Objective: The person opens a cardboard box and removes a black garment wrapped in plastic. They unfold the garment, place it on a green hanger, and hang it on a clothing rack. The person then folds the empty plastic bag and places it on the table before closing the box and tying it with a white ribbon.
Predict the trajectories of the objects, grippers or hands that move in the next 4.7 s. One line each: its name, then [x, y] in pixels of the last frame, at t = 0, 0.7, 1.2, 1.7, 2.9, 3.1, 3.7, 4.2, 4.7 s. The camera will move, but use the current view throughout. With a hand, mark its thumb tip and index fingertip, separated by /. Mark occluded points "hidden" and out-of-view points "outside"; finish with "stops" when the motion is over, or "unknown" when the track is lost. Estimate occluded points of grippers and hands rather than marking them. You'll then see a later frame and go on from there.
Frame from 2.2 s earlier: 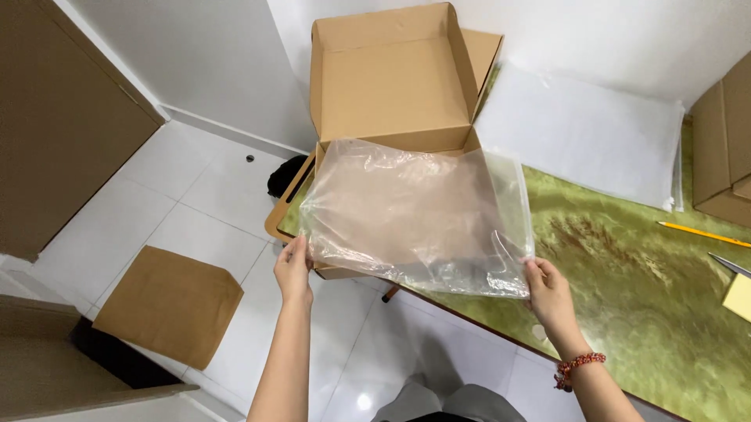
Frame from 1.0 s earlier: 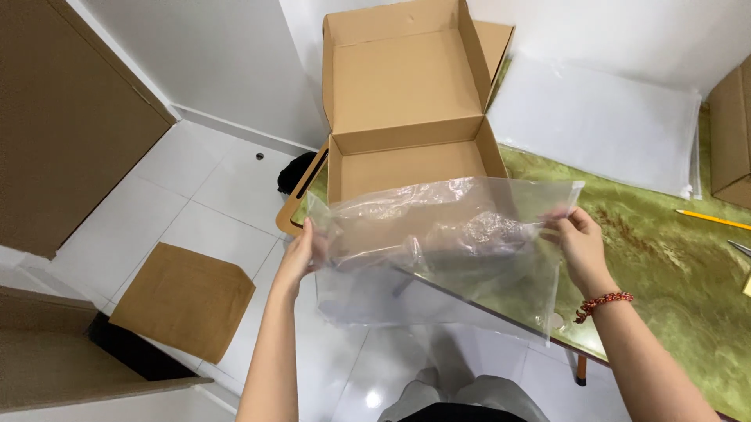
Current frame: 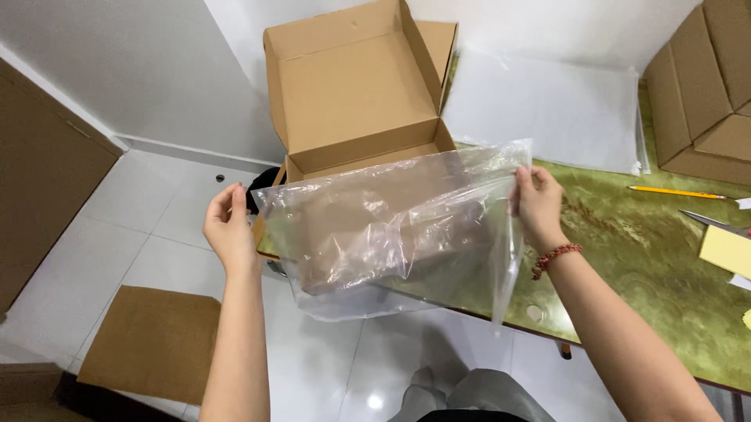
clear plastic zip bag: [397, 229] [419, 254] [434, 271] [422, 283] [407, 295] [421, 298] [388, 268] [372, 287] [459, 237]
left hand: [239, 187]/[237, 185] [297, 283]/[300, 293] [300, 295]/[293, 307] [556, 303]/[565, 296] [410, 239]/[413, 241] [412, 235]/[413, 240] [300, 229]/[314, 240] [425, 246]/[430, 256] [342, 255]/[341, 250]
right hand: [522, 169]/[515, 172] [539, 267]/[532, 272] [574, 280]/[573, 299] [548, 272]/[545, 287] [428, 224]/[427, 224] [424, 235]/[429, 223] [488, 200]/[502, 197] [515, 182]/[480, 198] [544, 210]/[533, 195]

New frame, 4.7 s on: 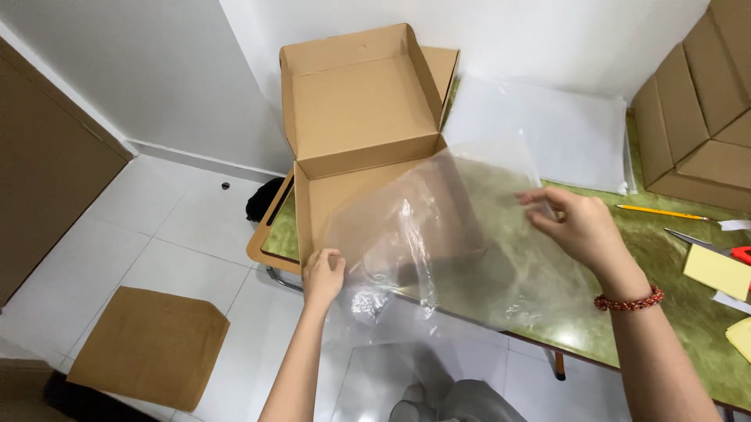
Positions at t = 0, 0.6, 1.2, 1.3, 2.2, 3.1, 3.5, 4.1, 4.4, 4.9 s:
clear plastic zip bag: [452, 244] [552, 185] [568, 98] [559, 109] [531, 128] [550, 124] stops
brown cardboard mailer box: [368, 150] [368, 150] [368, 150] [368, 150] [368, 150] [368, 150] [368, 150] [377, 155] [377, 151] [384, 160]
left hand: [340, 260]/[339, 256] [447, 190]/[446, 173] [499, 75]/[484, 59] [494, 91]/[477, 68] [482, 129]/[470, 113] [496, 126]/[486, 116] [367, 169]/[370, 167] [313, 255]/[309, 251] [307, 246]/[308, 245] [297, 243]/[302, 237]
right hand: [530, 219]/[520, 206] [661, 202]/[680, 169] [633, 148]/[654, 109] [629, 151]/[641, 116] [562, 149]/[566, 132] [575, 137]/[578, 125] [471, 106]/[469, 111] [440, 107]/[444, 124] [449, 120]/[449, 138] [456, 144]/[463, 133]

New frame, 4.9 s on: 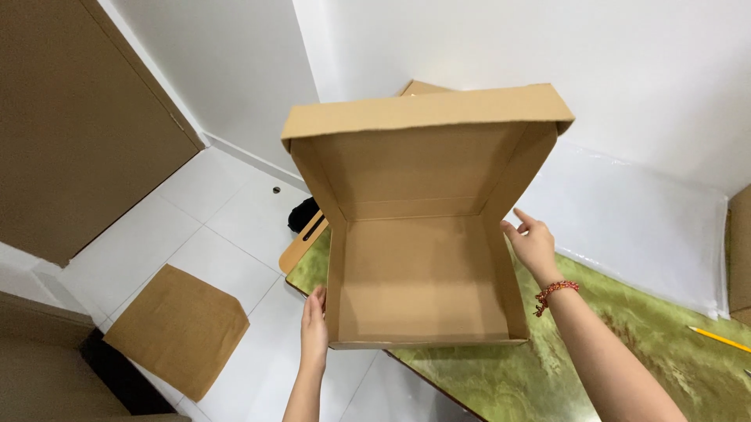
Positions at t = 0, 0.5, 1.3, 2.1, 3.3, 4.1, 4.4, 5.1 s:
brown cardboard mailer box: [420, 223] [426, 275] [422, 275] [471, 241] [462, 240] outside hidden hidden
left hand: [312, 295]/[321, 285] [282, 320]/[305, 302] [300, 324]/[322, 307] [298, 221]/[328, 197] [331, 246]/[330, 232] [510, 158]/[425, 85] unknown
right hand: [503, 221]/[513, 209] [552, 293]/[553, 274] [528, 343]/[519, 336] [642, 218]/[628, 184] [606, 249]/[592, 235] unknown

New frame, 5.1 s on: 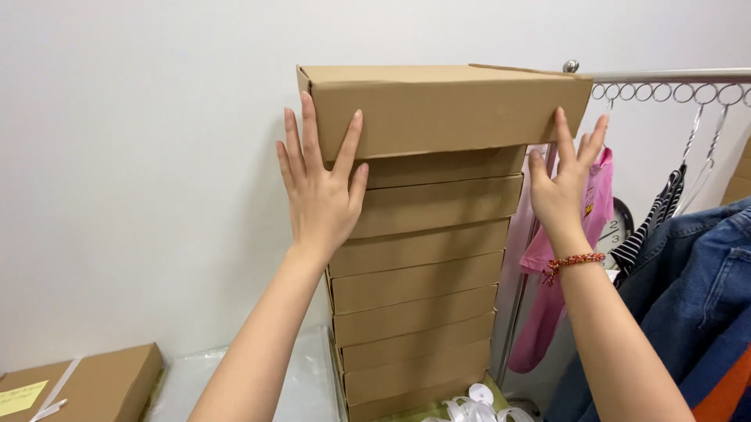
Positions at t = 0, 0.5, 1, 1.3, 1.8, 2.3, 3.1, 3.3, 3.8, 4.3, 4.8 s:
brown cardboard mailer box: [444, 111] [424, 105] [424, 105] hidden hidden hidden hidden hidden hidden hidden hidden
brown cardboard mailer box: [82, 389] [82, 389] [82, 389] [82, 389] [82, 389] [82, 389] outside outside outside outside outside
white ribbon: [49, 404] [49, 404] [49, 404] [49, 404] [49, 404] [49, 404] [49, 404] [49, 404] [49, 404] outside outside
left hand: [359, 163]/[359, 115] [348, 182]/[345, 139] [337, 230]/[321, 174] [262, 364]/[250, 321] outside outside outside outside outside outside outside
right hand: [533, 152]/[559, 110] [488, 174]/[504, 130] [469, 192]/[499, 152] [388, 270]/[416, 239] outside outside outside outside outside outside outside

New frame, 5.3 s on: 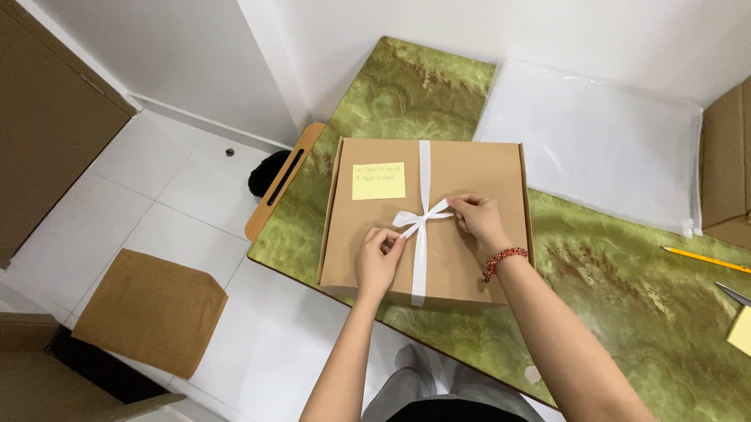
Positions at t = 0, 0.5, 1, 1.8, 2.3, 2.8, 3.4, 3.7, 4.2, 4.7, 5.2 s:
yellow handwritten sticky note: [378, 181] [378, 181] [378, 181] [378, 181] [381, 179] [381, 180] [565, 239] [681, 338] outside outside outside
left hand: [403, 240]/[402, 241] [401, 242]/[399, 242] [401, 239]/[399, 242] [310, 213]/[316, 223] [361, 188]/[349, 179] [362, 189]/[357, 187] [530, 236]/[527, 237] [658, 322]/[648, 319] outside/[734, 415] outside outside
right hand: [449, 201]/[449, 202] [451, 206]/[450, 206] [446, 218]/[446, 217] [549, 186]/[545, 191] [516, 199]/[520, 190] [512, 202]/[515, 193] [634, 241]/[593, 225] [711, 341]/[704, 336] outside outside outside

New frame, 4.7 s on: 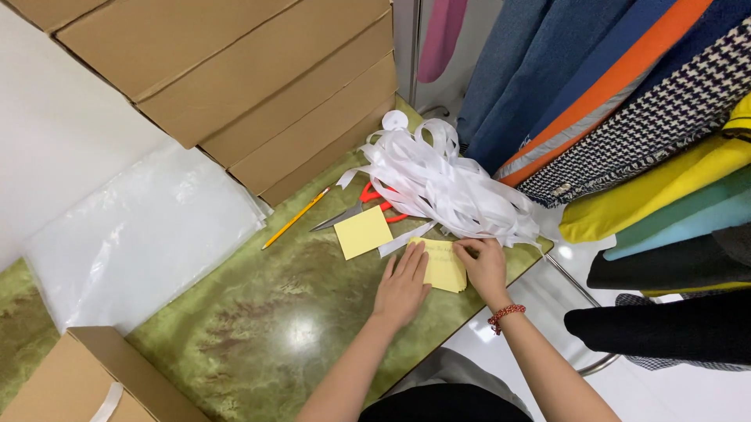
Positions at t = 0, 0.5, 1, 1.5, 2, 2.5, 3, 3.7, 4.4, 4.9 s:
brown cardboard mailer box: [94, 384] [94, 384] [94, 384] [94, 384] [94, 384] [94, 384] [94, 384] outside outside [193, 376]
white ribbon: [108, 402] [108, 402] [108, 402] [108, 402] outside outside outside outside outside outside
left hand: [427, 285]/[425, 255] [427, 284]/[427, 257] [405, 298]/[400, 264] outside outside outside outside outside outside outside
right hand: [455, 247]/[456, 244] [456, 243]/[467, 235] [459, 263]/[460, 239] [210, 388]/[192, 385] outside outside outside [164, 417]/[193, 366] [231, 331]/[239, 323] [240, 321]/[248, 316]

